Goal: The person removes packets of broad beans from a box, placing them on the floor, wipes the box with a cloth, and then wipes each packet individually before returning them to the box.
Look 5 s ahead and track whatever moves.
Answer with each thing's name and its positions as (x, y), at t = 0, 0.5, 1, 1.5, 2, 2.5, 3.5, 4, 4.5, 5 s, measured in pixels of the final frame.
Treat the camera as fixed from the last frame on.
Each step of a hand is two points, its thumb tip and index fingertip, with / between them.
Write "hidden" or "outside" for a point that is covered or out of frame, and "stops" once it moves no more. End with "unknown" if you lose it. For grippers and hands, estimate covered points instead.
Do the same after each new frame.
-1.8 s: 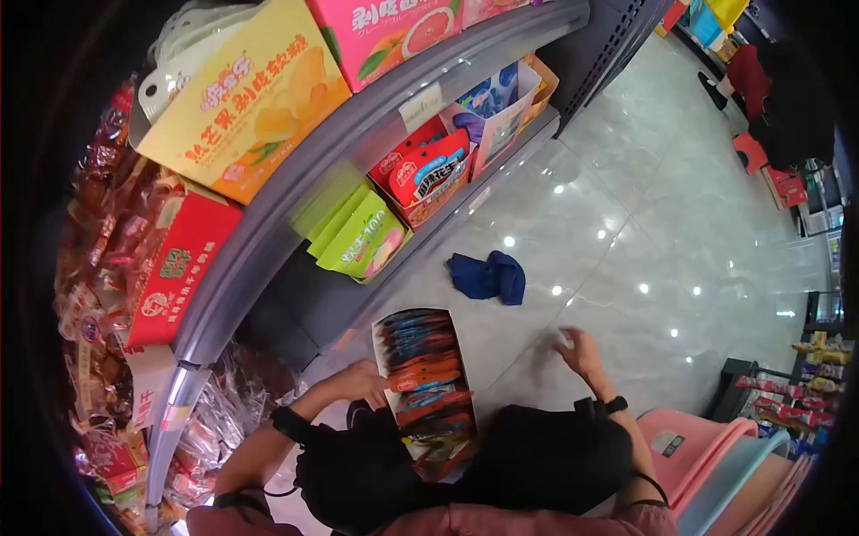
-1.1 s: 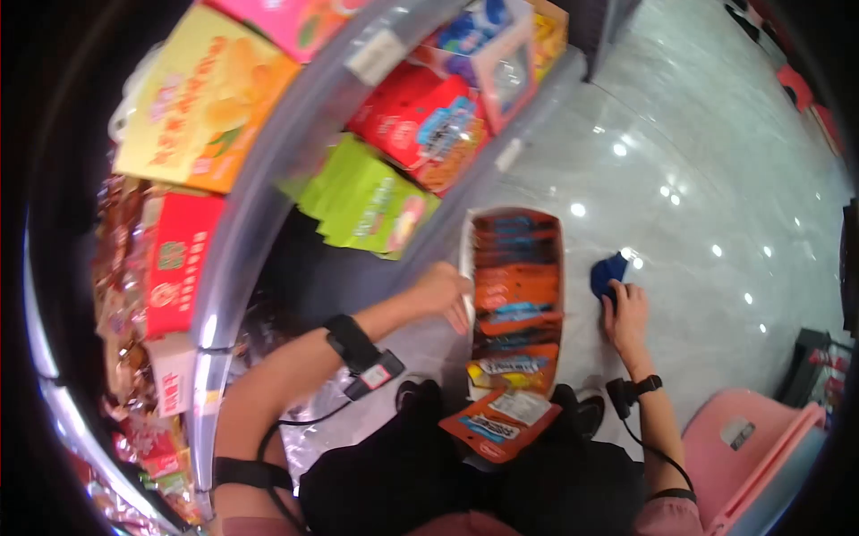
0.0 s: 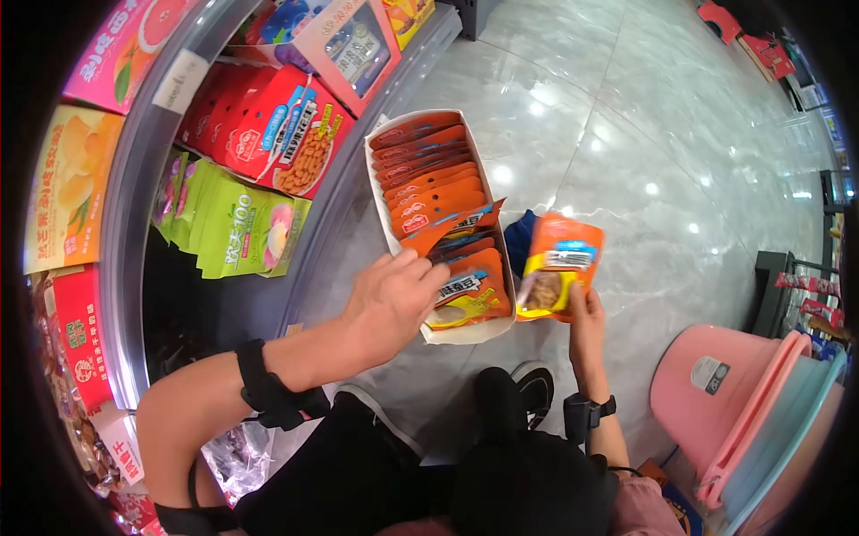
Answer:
orange broad bean packet: (470, 295) (560, 345) (577, 302) (577, 302) (577, 302) (577, 302) (577, 302) (577, 302) hidden hidden
orange broad bean packet: hidden (465, 292) (485, 306) (564, 315) (558, 319) (563, 333) (563, 333) (563, 333) (563, 333) hidden
small bunch of orange broad bean packets: hidden hidden hidden hidden (461, 241) (461, 241) (452, 270) (613, 203) (577, 195) (577, 195)
bunch of orange broad bean packets: hidden hidden hidden hidden hidden (474, 286) (475, 308) (469, 294) (509, 314) (577, 313)
bunch of orange broad bean packets: (435, 198) (435, 198) (435, 198) (435, 198) (435, 198) (435, 198) (435, 198) (435, 198) (435, 198) (452, 212)
left hand: (431, 298)/(438, 274) (485, 365)/(505, 333) (442, 316)/(454, 299) (433, 299)/(439, 286) (437, 306)/(444, 277) (446, 323)/(456, 305) (443, 332)/(451, 315) (452, 329)/(451, 315) (434, 342)/(452, 331) (439, 241)/(433, 190)
right hand: (572, 285)/(567, 284) (550, 357)/(558, 329) (507, 319)/(522, 280) (588, 305)/(591, 288) (556, 301)/(590, 272) (557, 238)/(560, 233) (490, 273)/(471, 264) (646, 210)/(646, 193) (496, 352)/(512, 265) (613, 300)/(603, 293)

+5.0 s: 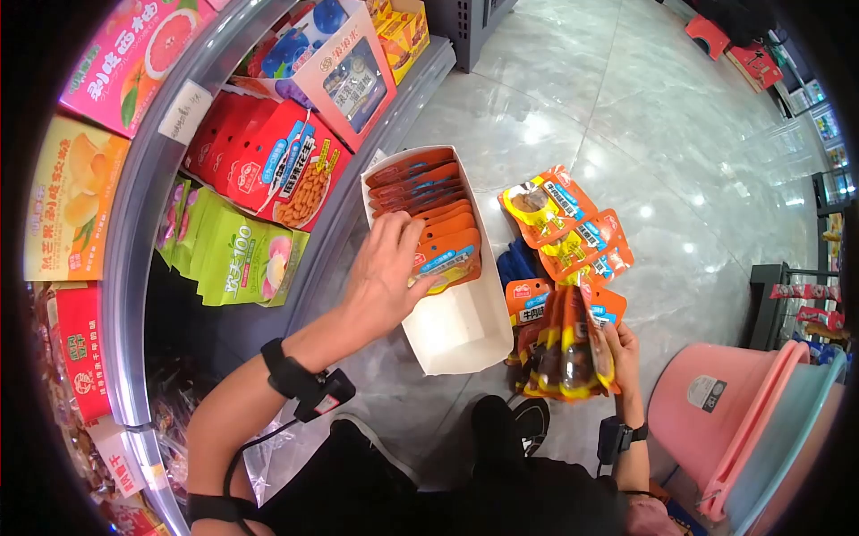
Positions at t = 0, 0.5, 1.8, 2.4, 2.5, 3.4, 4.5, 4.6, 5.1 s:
orange and white cardboard display box: (442, 264) (442, 264) (423, 269) (429, 293) (429, 295) (441, 298) (437, 293) (437, 294) (452, 304)
dark blue cloth: (517, 261) (517, 261) (517, 261) (517, 261) (517, 261) (517, 261) (517, 261) (517, 261) (567, 245)
bunch of orange broad bean packets: (570, 342) (580, 316) stops
bunch of orange broad bean packets: (446, 248) (453, 269) (635, 334) (650, 321) stops
large bunch of orange broad bean packets: (415, 182) (415, 182) (415, 182) (415, 182) (415, 182) (433, 271) (639, 214) stops
left hand: (433, 275)/(427, 226) (428, 274)/(430, 252) (396, 325)/(397, 315) (405, 348)/(410, 334) (412, 354)/(416, 337) (407, 351)/(414, 330) (400, 326)/(399, 304) (401, 327)/(400, 304) (404, 334)/(405, 295)
right hand: (606, 327)/(596, 321) (476, 303)/(501, 233) (653, 349)/(642, 343) (541, 294)/(547, 260) (462, 282)/(454, 230) (462, 263)/(459, 249) (589, 263)/(606, 241) (533, 276)/(536, 259) (626, 246)/(612, 213)

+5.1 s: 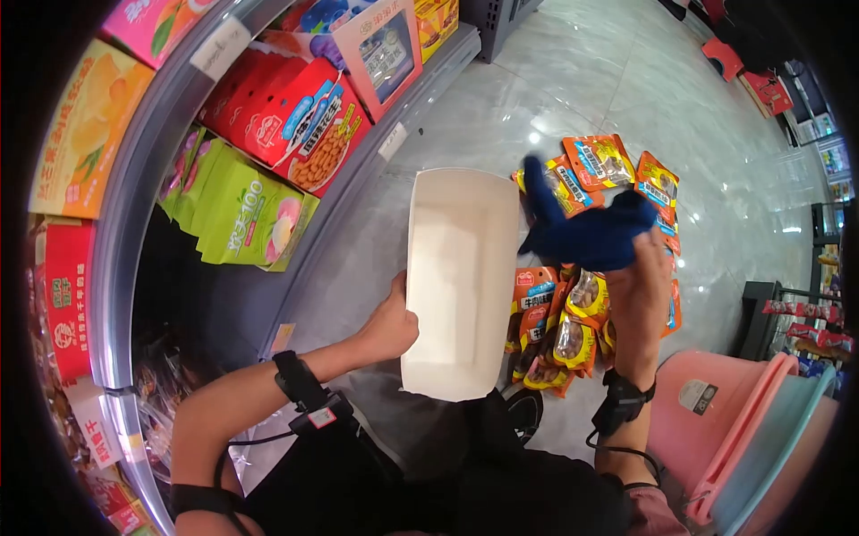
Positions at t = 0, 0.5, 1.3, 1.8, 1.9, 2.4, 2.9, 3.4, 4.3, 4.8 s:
orange and white cardboard display box: (459, 284) (464, 259) (508, 265) (488, 171) (478, 196) (484, 238) (501, 242) (508, 255) (459, 221) (531, 236)
dark blue cloth: (587, 228) (492, 186) (471, 287) (583, 329) (597, 325) (537, 215) (531, 260) (514, 295) (474, 292) (433, 267)
left hand: (408, 311)/(412, 271) (416, 308)/(398, 239) (432, 311)/(424, 243) (408, 220)/(460, 151) (424, 234)/(472, 164) (454, 292)/(457, 208) (478, 298)/(499, 234) (486, 313)/(507, 249) (409, 262)/(412, 189) (463, 311)/(439, 204)
right hand: (643, 233)/(630, 202) (457, 251)/(468, 214) (426, 344)/(434, 346) (648, 345)/(603, 331) (640, 339)/(602, 310) (500, 231)/(500, 218) (464, 244)/(461, 216) (424, 324)/(430, 288) (479, 337)/(473, 313) (402, 317)/(395, 273)

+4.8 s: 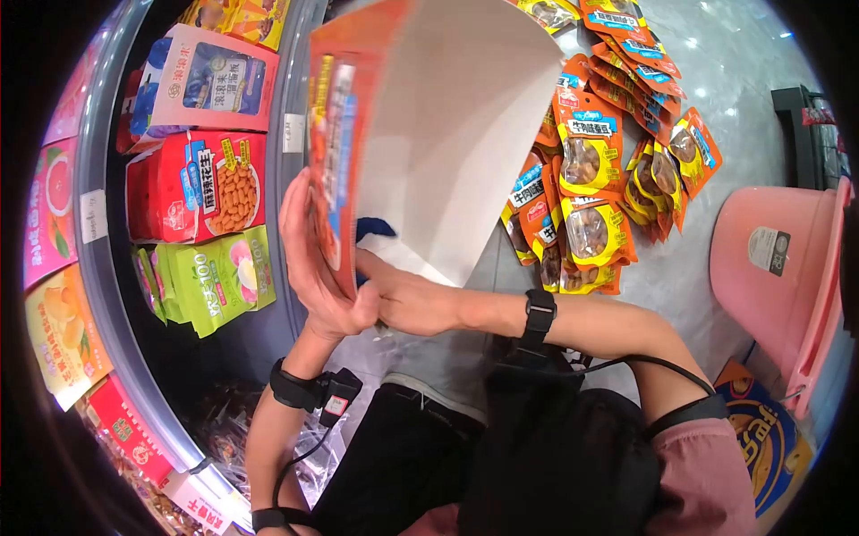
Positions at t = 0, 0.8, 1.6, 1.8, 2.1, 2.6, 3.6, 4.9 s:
orange and white cardboard display box: (423, 147) (379, 148) (423, 151) (355, 166) (378, 187) (386, 162) (376, 162) (376, 218)
dark blue cloth: (374, 229) (437, 296) (433, 329) (432, 340) (456, 271) (313, 227) (545, 128) (439, 237)
left hand: (376, 280)/(301, 184) (346, 247)/(282, 168) (389, 258)/(356, 173) (359, 239)/(328, 172) (412, 249)/(370, 185) (404, 293)/(309, 248) (345, 220)/(322, 166) (362, 264)/(330, 220)
right hand: (358, 300)/(339, 257) (463, 338)/(445, 320) (372, 314)/(351, 297) (468, 346)/(437, 335) (521, 285)/(487, 223) (379, 277)/(341, 255) (609, 105)/(580, 77) (444, 276)/(446, 204)

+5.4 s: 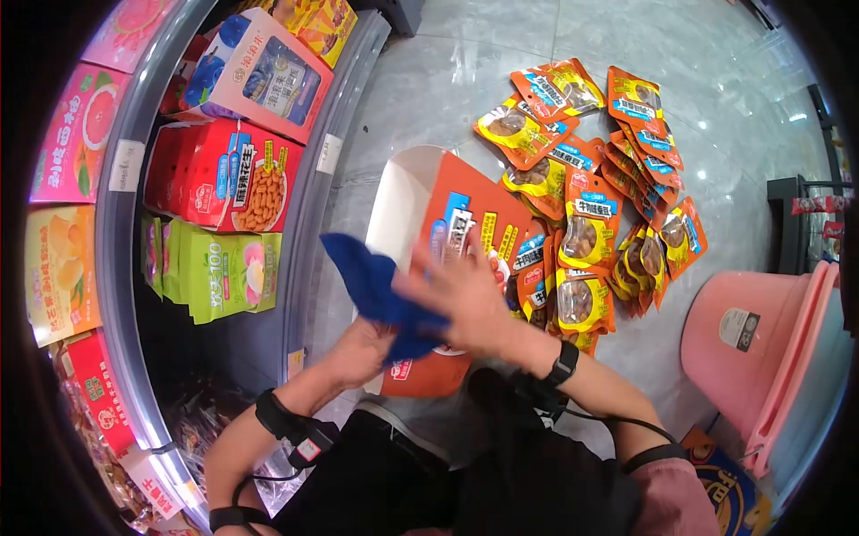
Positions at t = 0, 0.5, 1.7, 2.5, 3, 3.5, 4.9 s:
orange and white cardboard display box: (446, 261) (424, 277) (370, 248) (408, 224) (316, 326) stops
dark blue cloth: (385, 297) (447, 183) (498, 329) (467, 369) stops
stack of orange broad bean packets: (589, 224) (589, 224) (589, 224) (584, 219) (517, 273) (439, 281) (424, 287)
few orange broad bean packets: hidden hidden hidden (554, 171) (554, 171) (559, 175) (421, 188)
left hand: (413, 340)/(421, 301) (384, 335)/(393, 289) (341, 207)/(355, 176) (405, 342)/(417, 325) (475, 347)/(473, 287) (417, 291)/(435, 281) (431, 317)/(435, 275)
right hand: (426, 313)/(396, 276) (496, 152)/(506, 156) (500, 331)/(500, 308) (582, 228)/(608, 197) (514, 303)/(553, 221) (567, 172)/(619, 200) (454, 294)/(482, 222)

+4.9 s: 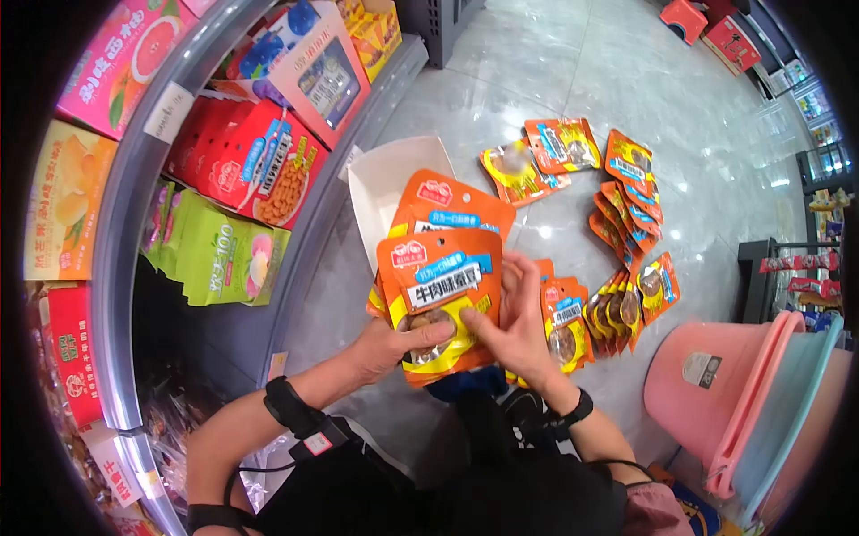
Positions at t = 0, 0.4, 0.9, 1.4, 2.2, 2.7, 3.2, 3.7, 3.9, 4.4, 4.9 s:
dark blue cloth: (467, 385) (467, 385) (467, 385) (467, 385) (409, 446) (362, 370) (371, 512) (623, 359) (575, 387) (501, 422) (501, 422)
stack of orange broad bean packets: (440, 303) (442, 324) (418, 296) (434, 301) (310, 344) (358, 400) (424, 473) (421, 497) (548, 450) (475, 334) (576, 374)
few orange broad bean packets: (454, 214) (511, 231) (608, 228) (450, 300) hidden hidden hidden hidden hidden hidden hidden
left hand: (448, 330)/(450, 294) (435, 359)/(445, 317) (422, 323)/(425, 291) (434, 344)/(431, 299) (329, 375)/(324, 333) (396, 435)/(372, 374) (427, 494)/(423, 438) (397, 513)/(411, 447) (494, 482)/(522, 373) (447, 367)/(434, 259) (550, 424)/(539, 337)
right hand: (467, 313)/(500, 253) (570, 231)/(560, 221) (681, 241)/(669, 228) (498, 262)/(501, 247) (449, 450)/(410, 435) (368, 360)/(375, 311) (385, 492)/(363, 484) (675, 305)/(624, 279) (617, 325)/(560, 301) (517, 411)/(525, 341) (550, 410)/(559, 346)

